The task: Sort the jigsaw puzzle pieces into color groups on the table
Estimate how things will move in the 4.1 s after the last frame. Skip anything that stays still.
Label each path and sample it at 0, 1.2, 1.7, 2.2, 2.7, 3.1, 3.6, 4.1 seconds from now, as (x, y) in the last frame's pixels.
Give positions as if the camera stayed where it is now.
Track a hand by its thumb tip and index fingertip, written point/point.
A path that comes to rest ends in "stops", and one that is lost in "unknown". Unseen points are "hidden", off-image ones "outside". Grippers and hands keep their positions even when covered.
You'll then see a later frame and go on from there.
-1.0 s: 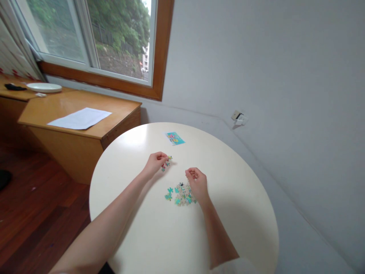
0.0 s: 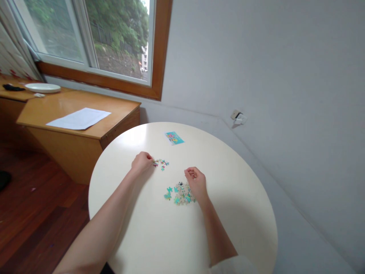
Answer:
black and white puzzle piece: (181, 183) (181, 183) (181, 183) (181, 183) (181, 183) (179, 182) (180, 174) (182, 171)
left hand: (152, 161)/(152, 162) (150, 159)/(150, 161) (152, 156)/(152, 159) (154, 157)/(154, 160) (157, 157)/(156, 161) (158, 158)/(158, 160) (167, 161)/(167, 164) (177, 171)/(180, 169)
right hand: (185, 170)/(186, 173) (184, 173)/(182, 173) (182, 184)/(182, 183) (178, 185)/(182, 183) (178, 184)/(182, 183) (178, 182)/(180, 181) (182, 173)/(182, 172) (183, 170)/(183, 171)

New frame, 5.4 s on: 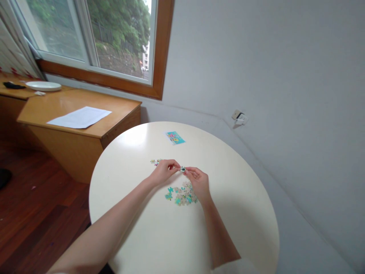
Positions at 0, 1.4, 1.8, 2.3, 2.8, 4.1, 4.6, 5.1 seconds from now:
black and white puzzle piece: (183, 169) (182, 171) (179, 168) (169, 162) (170, 169) stops
left hand: (180, 169)/(181, 170) (184, 172)/(181, 171) (180, 168)/(176, 169) (167, 160)/(168, 160) (170, 166)/(170, 167) stops
right hand: (185, 170)/(185, 169) (183, 172)/(181, 172) (184, 172)/(181, 171) (185, 172)/(183, 170) (186, 172)/(184, 170) (187, 173)/(183, 171) (177, 182)/(177, 182) (166, 202)/(166, 192)

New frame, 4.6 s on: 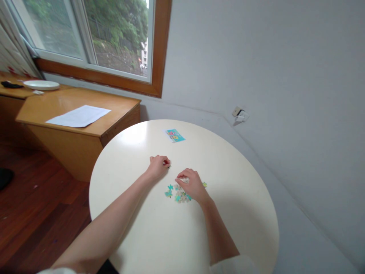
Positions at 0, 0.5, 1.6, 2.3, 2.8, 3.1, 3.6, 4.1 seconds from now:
teal puzzle piece: (168, 193) (168, 193) (169, 195) (186, 167) (206, 169) (205, 170) (205, 170) hidden
left hand: (169, 164)/(169, 166) (168, 164)/(169, 166) (168, 159)/(168, 163) (175, 162)/(175, 165) (177, 164)/(177, 168) (176, 163)/(175, 167) stops
right hand: (177, 179)/(177, 179) (166, 199)/(166, 189) (167, 196)/(169, 195) (187, 167)/(187, 167) (207, 168)/(206, 168) stops

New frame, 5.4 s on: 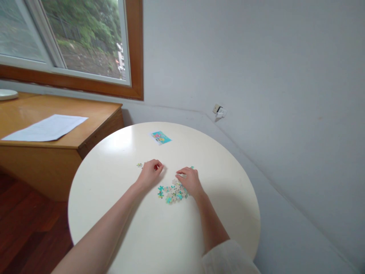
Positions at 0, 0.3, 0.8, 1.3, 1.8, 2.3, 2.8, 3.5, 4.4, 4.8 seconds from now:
pink and blue puzzle piece: hidden (177, 173) (177, 173) (170, 171) (170, 170) (170, 170) (170, 169) (159, 162) (160, 166) (160, 166)
left hand: (162, 166)/(162, 170) (162, 166)/(162, 170) (164, 165)/(163, 169) (173, 167)/(166, 178) (171, 168)/(168, 175) (170, 170)/(168, 173) (169, 169)/(167, 171) (155, 162)/(156, 164) (156, 165)/(159, 166) (156, 165)/(158, 166)
right hand: (177, 175)/(176, 174) (178, 174)/(175, 171) (178, 174)/(174, 162) (174, 172)/(167, 168) (176, 170)/(171, 163) (174, 169)/(170, 168) stops

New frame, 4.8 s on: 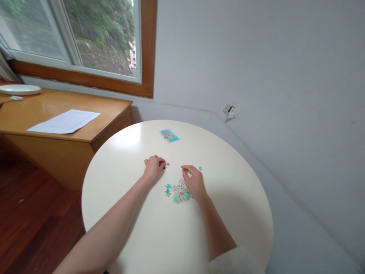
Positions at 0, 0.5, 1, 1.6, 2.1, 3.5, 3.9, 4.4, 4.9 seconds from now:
pink and blue puzzle piece: (168, 164) (167, 164) (167, 164) (167, 163) (168, 160) (164, 157) (155, 154) stops
right hand: (185, 170)/(179, 168) (180, 178)/(180, 178) (178, 179)/(178, 177) (179, 179)/(177, 176) (179, 179)/(176, 175) (179, 178)/(176, 176) (179, 178)/(176, 175) (180, 178)/(176, 174) (183, 174)/(178, 172)

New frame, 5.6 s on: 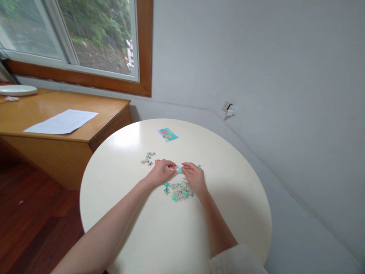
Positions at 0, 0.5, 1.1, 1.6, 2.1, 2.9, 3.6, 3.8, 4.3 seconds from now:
teal puzzle piece: (180, 170) (178, 169) (198, 165) (196, 168) hidden hidden hidden hidden hidden
pale multicolored puzzle piece: hidden hidden (190, 176) (190, 176) (190, 175) (189, 173) (178, 169) stops
left hand: (176, 170)/(176, 168) (174, 169)/(176, 171) (172, 168)/(173, 171) (172, 167)/(172, 170) (170, 166)/(171, 170) (171, 165)/(172, 169) (178, 169)/(177, 172) stops
right hand: (182, 168)/(180, 165) (180, 167)/(179, 164) (198, 164)/(197, 163) (199, 168)/(197, 168) (191, 170)/(191, 172) (187, 171)/(186, 166) (181, 170)/(177, 169) stops

